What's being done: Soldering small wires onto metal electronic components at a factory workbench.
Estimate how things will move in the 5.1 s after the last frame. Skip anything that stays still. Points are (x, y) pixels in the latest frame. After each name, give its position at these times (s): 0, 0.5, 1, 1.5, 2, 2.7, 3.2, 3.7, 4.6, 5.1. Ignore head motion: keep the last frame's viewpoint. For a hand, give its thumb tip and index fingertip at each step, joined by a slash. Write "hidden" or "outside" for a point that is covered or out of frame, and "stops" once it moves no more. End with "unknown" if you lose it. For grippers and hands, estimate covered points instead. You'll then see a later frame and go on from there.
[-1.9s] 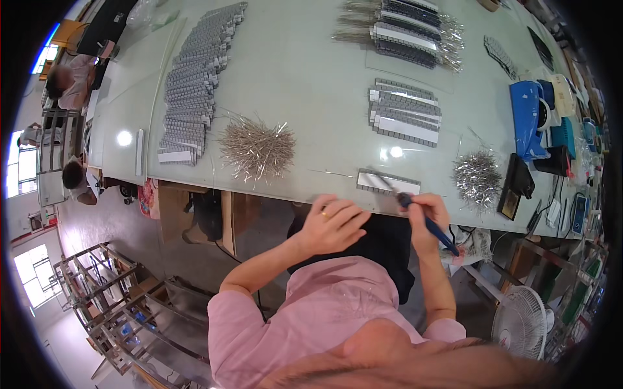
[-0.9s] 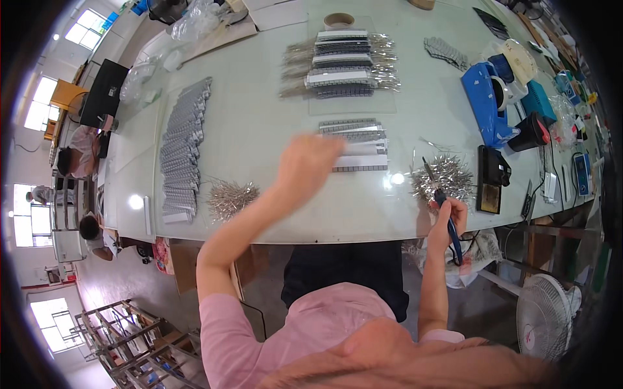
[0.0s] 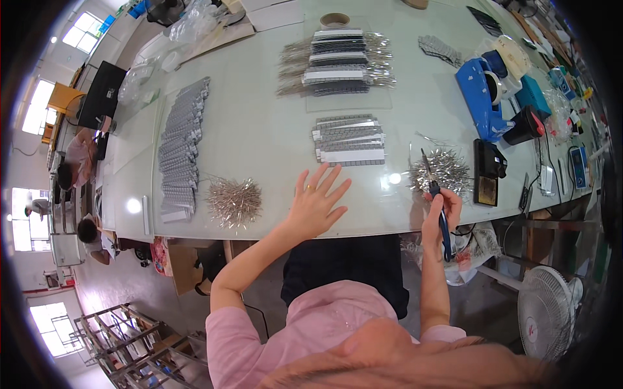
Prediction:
blue soldering iron: (436, 194) (451, 190) hidden hidden hidden (434, 195) (433, 202) (420, 241) (391, 210) (394, 205)
gray and white cell strip: (351, 157) (351, 157) (351, 157) (353, 169) (355, 183) (333, 205) (341, 211) (340, 211) (340, 200) (342, 203)
left hand: (343, 207)/(349, 180) (358, 167)/(353, 150) (360, 160)/(354, 145) unknown
right hand: (437, 195)/(440, 190) (445, 188)/(447, 183) (443, 180)/(445, 180) (446, 179)/(448, 174) (446, 183)/(448, 179) (434, 193)/(437, 186) (436, 203)/(439, 197) (424, 239)/(428, 241) (416, 221)/(414, 229) (417, 217)/(422, 221)

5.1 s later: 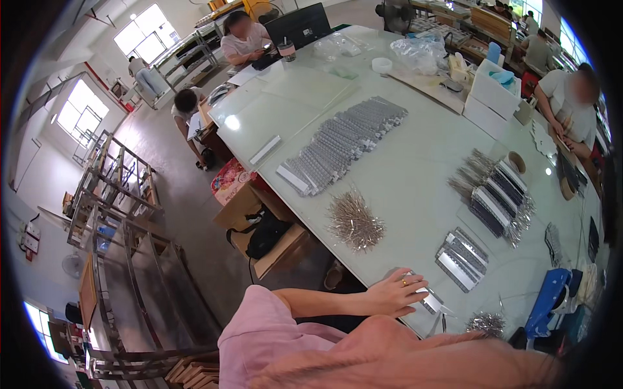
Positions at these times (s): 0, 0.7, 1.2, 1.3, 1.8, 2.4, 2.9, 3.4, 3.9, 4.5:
blue soldering iron: (444, 327) (446, 355) (439, 350) (439, 350) (442, 348) (440, 348) (437, 345) (453, 352) (445, 344) (426, 332)
right hand: (450, 347)/(448, 352) (449, 356)/(447, 358) (445, 350)/(443, 353) (444, 349)/(442, 352) (448, 347)/(446, 350) (447, 347)/(443, 351) (438, 344)/(440, 348) (455, 355)/(456, 354) (447, 344)/(447, 345) (428, 332)/(430, 332)

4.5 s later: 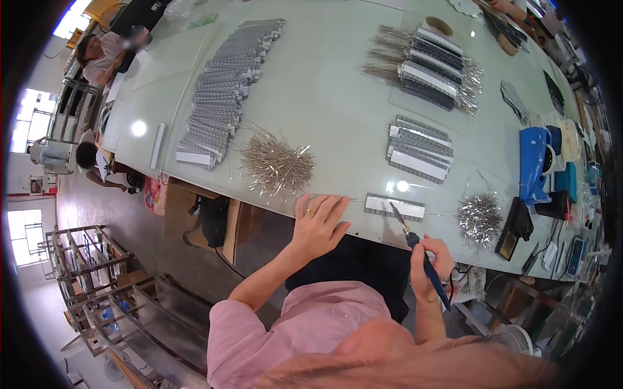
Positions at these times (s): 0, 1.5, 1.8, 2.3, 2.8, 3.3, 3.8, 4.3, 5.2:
blue soldering iron: (417, 246) (425, 232) (447, 242) (468, 237) (470, 234) (470, 234) (468, 233) (474, 236) (428, 235)
gray and white cell strip: (395, 207) (395, 207) (393, 207) (405, 244) (427, 79) stops
gray and white cell strip: (418, 167) (418, 167) (418, 167) (418, 167) (418, 167) (418, 167) (414, 171) (397, 200) (391, 211)
left hand: (345, 223)/(345, 199) (364, 244)/(373, 227) (394, 247)/(397, 211) (394, 246)/(409, 240) (423, 82)/(431, 76) (408, 172)/(420, 155) (419, 171)/(427, 142) (379, 231)/(395, 203) (378, 237)/(394, 215)
right hand: (419, 245)/(421, 244) (424, 231)/(429, 228) (452, 241)/(451, 240) (473, 237)/(471, 236) (475, 235)/(473, 235) (473, 234)/(473, 234) (471, 234)/(473, 233) (472, 236)/(481, 230) (418, 236)/(426, 234)

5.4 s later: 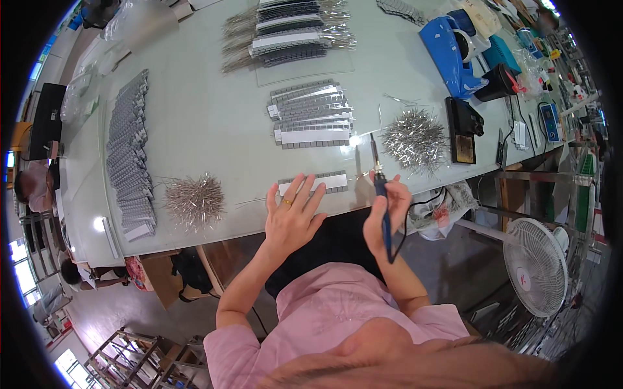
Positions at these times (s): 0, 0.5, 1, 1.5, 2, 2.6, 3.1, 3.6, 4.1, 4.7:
blue soldering iron: (381, 189) (397, 205) (393, 203) (391, 203) (406, 202) (344, 208) (328, 207) (322, 204) (330, 197) (384, 173)
left hand: (321, 213)/(323, 186) (322, 212)/(324, 186) (320, 212)/(324, 186) (321, 213)/(325, 186) (277, 217)/(267, 192) (284, 217)/(273, 193) (285, 217)/(274, 192) (287, 218)/(276, 191) (272, 222)/(259, 199) (337, 217)/(325, 178)
right hand: (373, 194)/(386, 185) (395, 207)/(402, 204) (391, 203)/(397, 202) (390, 206)/(396, 202) (405, 204)/(411, 200) (345, 211)/(350, 205) (328, 210)/(333, 203) (321, 208)/(327, 202) (335, 199)/(340, 191) (377, 177)/(389, 172)

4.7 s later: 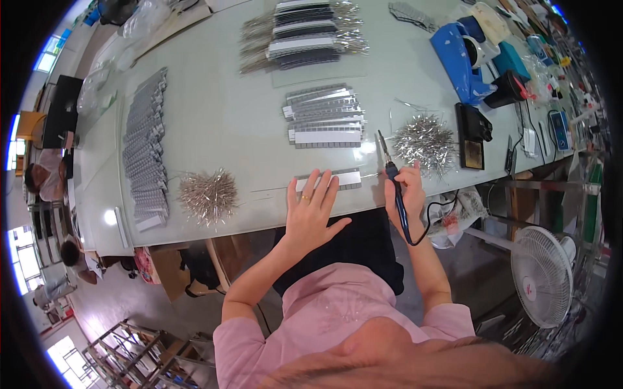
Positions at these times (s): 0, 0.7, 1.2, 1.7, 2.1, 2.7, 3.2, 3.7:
blue soldering iron: (393, 177) (426, 166) (422, 167) (422, 171) (423, 166) (424, 156) (426, 148) (423, 169)
gray and white cell strip: (328, 181) (319, 94) (304, 44) stops
gray and white cell strip: (328, 138) (328, 138) (328, 138) (333, 152) (336, 180) (335, 173) (336, 176) (334, 179)
left hand: (347, 218)/(337, 179) (307, 107)/(319, 92) (316, 115)/(325, 95) (342, 186)/(339, 152) (341, 207)/(335, 179) (350, 195)/(337, 172) (347, 195)/(336, 174) (340, 203)/(332, 181)
right hand: (387, 180)/(398, 176) (421, 169)/(433, 167) (417, 169)/(430, 167) (423, 170)/(429, 166) (421, 157)/(429, 150) (422, 144)/(426, 142) (420, 148)/(425, 145) (416, 157)/(422, 153)

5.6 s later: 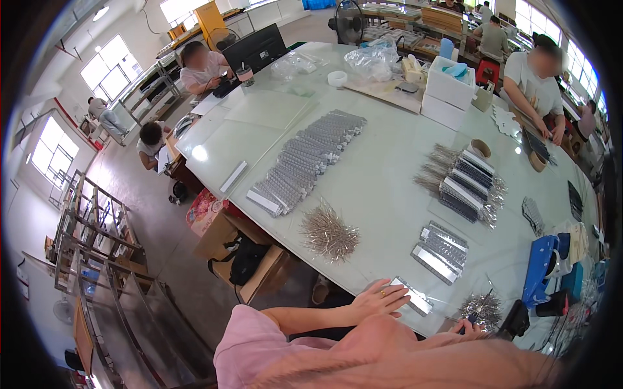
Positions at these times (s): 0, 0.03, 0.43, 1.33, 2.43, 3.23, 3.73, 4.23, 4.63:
blue soldering iron: (469, 322) (469, 322) (469, 318) (451, 329) (442, 347) (435, 344) (442, 349) (418, 326) (410, 317)
left hand: (398, 312)/(409, 295) (398, 312)/(409, 295) (396, 312)/(407, 294) (392, 314)/(405, 298) (386, 319)/(402, 303) (385, 320)/(402, 304) (350, 297)/(359, 281) (368, 299)/(373, 276) (371, 297)/(377, 276)
right hand: (460, 324)/(464, 321) (460, 325)/(464, 321) (460, 324)/(463, 322) (442, 327)/(448, 327) (442, 350)/(448, 346) (432, 346)/(439, 343) (439, 352)/(446, 349) (418, 328)/(424, 325) (407, 319)/(416, 317)

